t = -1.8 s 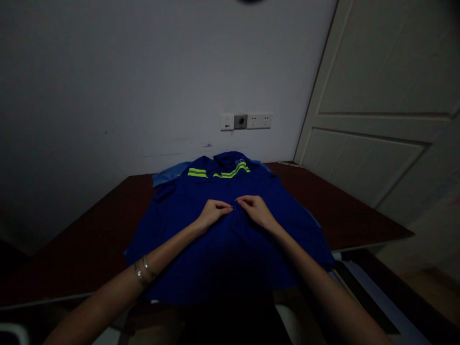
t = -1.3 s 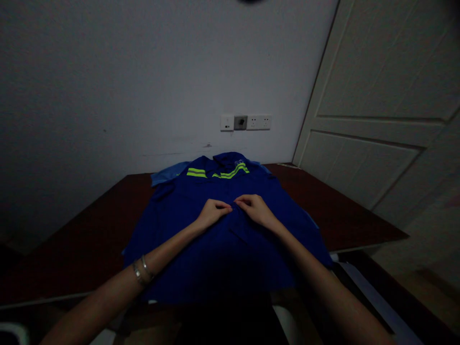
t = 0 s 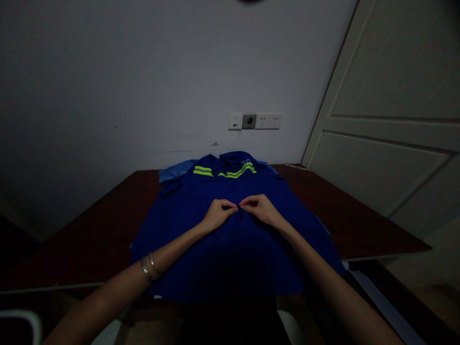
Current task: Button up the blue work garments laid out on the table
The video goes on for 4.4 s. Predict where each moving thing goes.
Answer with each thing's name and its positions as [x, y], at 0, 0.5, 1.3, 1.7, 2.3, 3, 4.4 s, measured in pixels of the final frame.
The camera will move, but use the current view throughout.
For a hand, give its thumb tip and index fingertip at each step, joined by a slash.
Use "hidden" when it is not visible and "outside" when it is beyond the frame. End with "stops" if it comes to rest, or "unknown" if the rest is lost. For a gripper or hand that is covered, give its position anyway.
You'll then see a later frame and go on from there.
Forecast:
left hand: [237, 209]/[239, 210] [237, 210]/[239, 210] [237, 211]/[238, 211] [234, 211]/[236, 210] [232, 212]/[234, 212] [232, 208]/[234, 207] [230, 205]/[231, 204]
right hand: [241, 207]/[239, 208] [241, 208]/[238, 207] [240, 210]/[240, 209] [237, 208]/[240, 205] [236, 209]/[236, 210] [237, 203]/[237, 204] [232, 241]/[221, 231]

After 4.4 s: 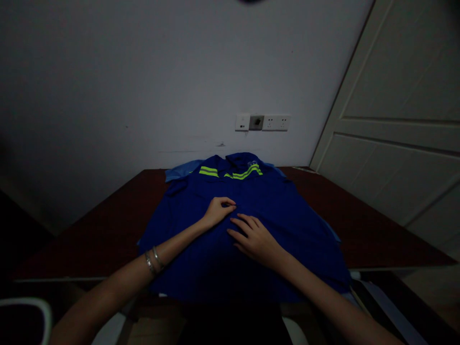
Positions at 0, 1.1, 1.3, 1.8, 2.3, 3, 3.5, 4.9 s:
left hand: [236, 207]/[237, 205] [238, 259]/[237, 249] [236, 255]/[236, 251] [223, 212]/[226, 212] [221, 202]/[223, 203] [236, 220]/[240, 212] [228, 202]/[229, 198] [236, 210]/[240, 207]
right hand: [238, 243]/[227, 233] [258, 215]/[258, 199] [257, 215]/[257, 199] [259, 218]/[251, 207] [251, 211]/[245, 206] [249, 216]/[238, 216] [247, 241]/[243, 230] [265, 201]/[262, 202]

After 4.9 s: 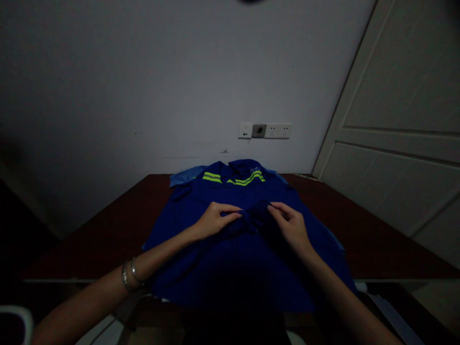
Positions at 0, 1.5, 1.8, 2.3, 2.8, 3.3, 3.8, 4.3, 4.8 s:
left hand: [240, 215]/[244, 212] [248, 228]/[246, 228] [248, 227]/[245, 228] [245, 225]/[246, 220] [246, 226]/[247, 220] [246, 224]/[245, 225] [245, 226]/[244, 228] [245, 218]/[246, 220] [248, 222]/[247, 224]
right hand: [268, 207]/[265, 208] [253, 221]/[250, 230] [254, 221]/[250, 229] [250, 228]/[247, 224] [252, 227]/[247, 220] [252, 227]/[247, 219] [253, 226]/[249, 222] [258, 229]/[248, 225] [256, 233]/[248, 232]

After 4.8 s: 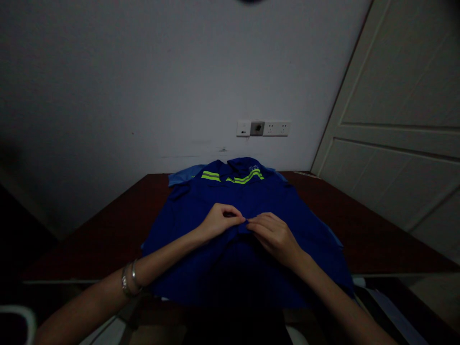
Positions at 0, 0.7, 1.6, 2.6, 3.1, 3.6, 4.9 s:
dark blue work shirt with neon stripes: [244, 231] [243, 231] [241, 229] [238, 217] [229, 213] stops
left hand: [246, 220]/[245, 222] [243, 223]/[242, 223] [175, 221]/[169, 224] [170, 187]/[171, 188] [159, 214]/[154, 218] [161, 221]/[157, 227] [107, 222]/[108, 220]
right hand: [254, 231]/[246, 230] [259, 237]/[245, 230] [315, 237]/[306, 228] [244, 186]/[240, 185] [235, 198]/[233, 195] stops

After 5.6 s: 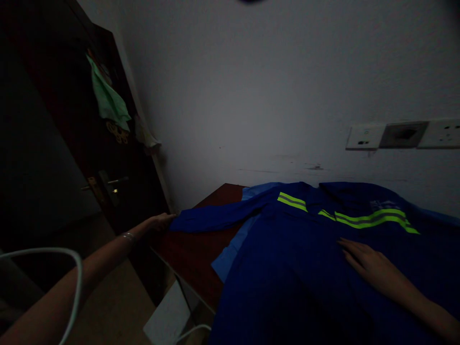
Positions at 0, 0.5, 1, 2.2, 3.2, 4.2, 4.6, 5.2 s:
dark blue work shirt with neon stripes: [327, 266] [328, 265] [328, 266] [341, 282] stops
right hand: [342, 255]/[335, 243] [342, 255]/[336, 244] [342, 254]/[336, 243] [344, 245]/[334, 237] [322, 248]/[314, 240] [321, 243]/[311, 242] [326, 248]/[311, 235] [315, 245]/[307, 236]

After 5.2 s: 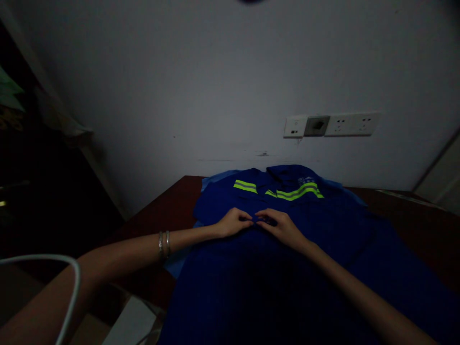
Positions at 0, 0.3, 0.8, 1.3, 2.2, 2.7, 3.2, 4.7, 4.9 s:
left hand: [252, 224]/[256, 225] [253, 225]/[256, 227] [253, 243]/[253, 239] [252, 255]/[253, 249] [236, 237]/[240, 236] [226, 253]/[224, 247] [235, 255]/[227, 259] [247, 214]/[246, 215] [244, 222]/[249, 219]
right hand: [260, 223]/[254, 217] [260, 224]/[254, 221] [262, 223]/[257, 221] [261, 224]/[257, 222] [262, 217]/[260, 213] [251, 226]/[246, 223] [247, 235]/[241, 231] [258, 218]/[256, 216] [256, 219]/[255, 217]

